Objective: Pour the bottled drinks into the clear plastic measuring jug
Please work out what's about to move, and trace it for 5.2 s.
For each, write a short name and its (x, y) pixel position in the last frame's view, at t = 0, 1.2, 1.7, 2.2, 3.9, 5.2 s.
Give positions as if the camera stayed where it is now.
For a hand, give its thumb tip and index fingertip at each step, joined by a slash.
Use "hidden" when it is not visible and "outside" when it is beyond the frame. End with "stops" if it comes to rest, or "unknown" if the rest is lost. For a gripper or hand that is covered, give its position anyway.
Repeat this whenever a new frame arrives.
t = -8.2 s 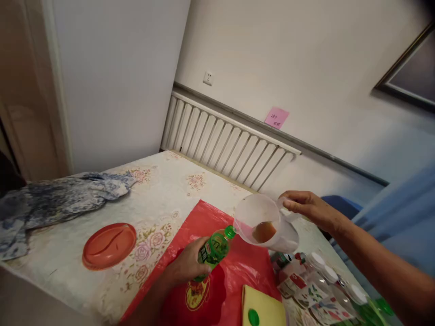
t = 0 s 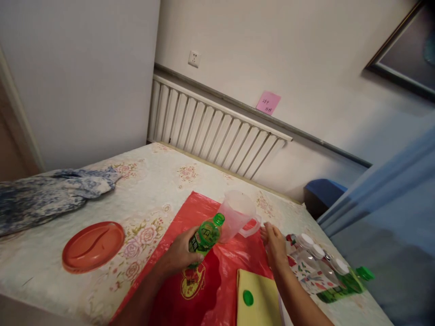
green tea bottle: (204, 239) (207, 243) (207, 244) hidden (225, 246) outside
green bottle cap: (248, 297) (237, 225) (230, 222) (225, 225) (238, 221) (372, 321)

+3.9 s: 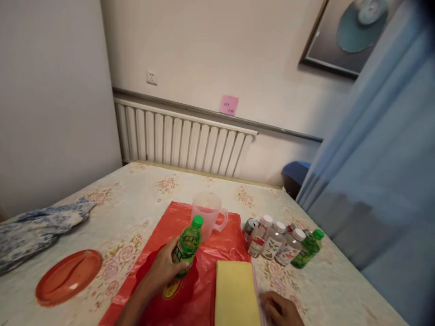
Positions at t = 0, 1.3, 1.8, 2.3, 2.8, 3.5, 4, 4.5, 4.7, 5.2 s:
green tea bottle: (188, 245) (325, 300) (347, 290) (352, 264) (335, 253) (330, 249) (329, 250) (327, 251) (327, 251) (325, 255)
green bottle cap: (198, 221) (325, 275) (356, 269) (366, 249) (345, 238) (340, 235) (340, 235) (338, 236) stops
left hand: (186, 261)/(190, 237) outside/(306, 289) (259, 289)/(253, 272) (250, 286)/(246, 275) (252, 287)/(248, 275) (250, 287)/(247, 276) (252, 288)/(248, 276) (251, 287)/(248, 277) (251, 287)/(248, 277) (246, 290)/(247, 279)
right hand: (263, 304)/(262, 310) (296, 321)/(291, 292) (328, 304)/(326, 287) (335, 270)/(337, 264) (321, 260)/(323, 255) (318, 257)/(319, 253) (316, 261)/(317, 255) (316, 265)/(317, 258) (316, 266)/(317, 259) (323, 279)/(321, 273)

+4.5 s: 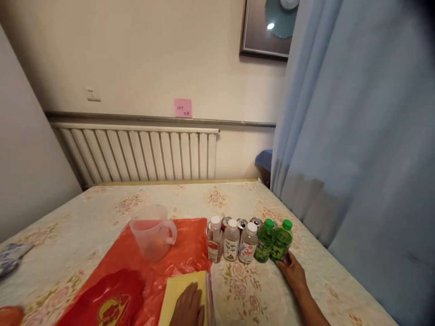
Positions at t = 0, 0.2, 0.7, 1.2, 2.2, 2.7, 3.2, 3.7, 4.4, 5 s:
clear plastic measuring jug: (152, 234) (152, 234) (152, 234) (152, 234) (152, 234) (152, 238) (159, 236) (148, 259) (153, 261) (153, 261)
left hand: (201, 304)/(201, 293) (201, 305)/(201, 292) (198, 308)/(201, 295) (195, 312)/(201, 295) outside/(181, 313) outside/(182, 314) outside/(182, 314) outside/(182, 315) outside/(182, 313) outside
right hand: (278, 259)/(281, 250) (278, 259)/(282, 251) (282, 273)/(285, 265) (280, 294)/(280, 284) (178, 238)/(181, 229) (168, 233)/(170, 238) (178, 234)/(180, 239) (170, 255)/(172, 259) (173, 265)/(173, 265) (173, 266)/(177, 275)

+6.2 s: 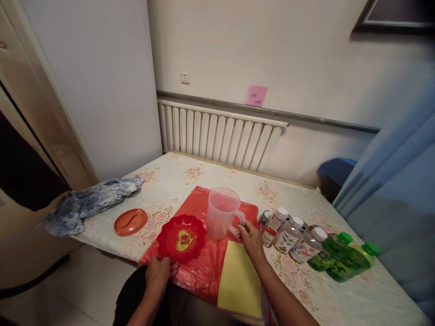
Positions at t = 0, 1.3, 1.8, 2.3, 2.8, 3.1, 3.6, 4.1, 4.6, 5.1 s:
left hand: (171, 259)/(165, 252) (185, 272)/(181, 270) (230, 275)/(225, 280) (249, 277)/(246, 276) (253, 278)/(253, 278) (255, 268)/(255, 259) (240, 262)/(243, 229) (242, 263)/(243, 230) stops
right hand: (239, 225)/(238, 230) (252, 249)/(250, 244) (267, 278)/(265, 276) (280, 283)/(275, 281) (282, 286)/(276, 284) (289, 282)/(281, 273) (271, 268)/(272, 236) stops

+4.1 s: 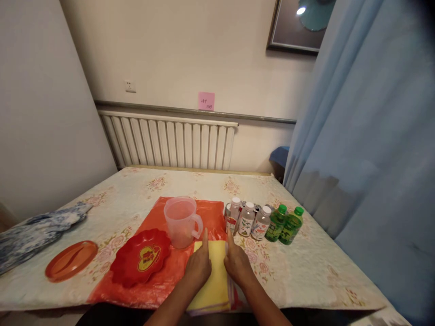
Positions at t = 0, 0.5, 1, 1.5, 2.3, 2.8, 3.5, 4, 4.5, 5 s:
clear bottle with red label: (233, 216) (233, 216) (233, 216) (233, 216) (233, 216) (230, 220) (230, 223) (225, 236) (202, 258) hidden
white bottle cap: (236, 200) (236, 200) (236, 200) (236, 200) (236, 200) (233, 204) (233, 207) (233, 211) (221, 224) (219, 258)
left hand: (205, 262)/(204, 230) (205, 263)/(204, 231) (205, 264)/(204, 232) (205, 264)/(204, 233) (210, 263)/(210, 245) (210, 277)/(214, 264) (209, 279)/(214, 265) (224, 262)/(212, 226) (204, 280)/(201, 251) unknown
right hand: (231, 258)/(229, 230) (232, 259)/(231, 228) (231, 258)/(230, 230) (231, 258)/(229, 229) (235, 224)/(235, 210) (232, 205)/(230, 201) (232, 208)/(229, 205) (232, 217)/(223, 213) (215, 230)/(210, 225) (213, 261)/(212, 257)

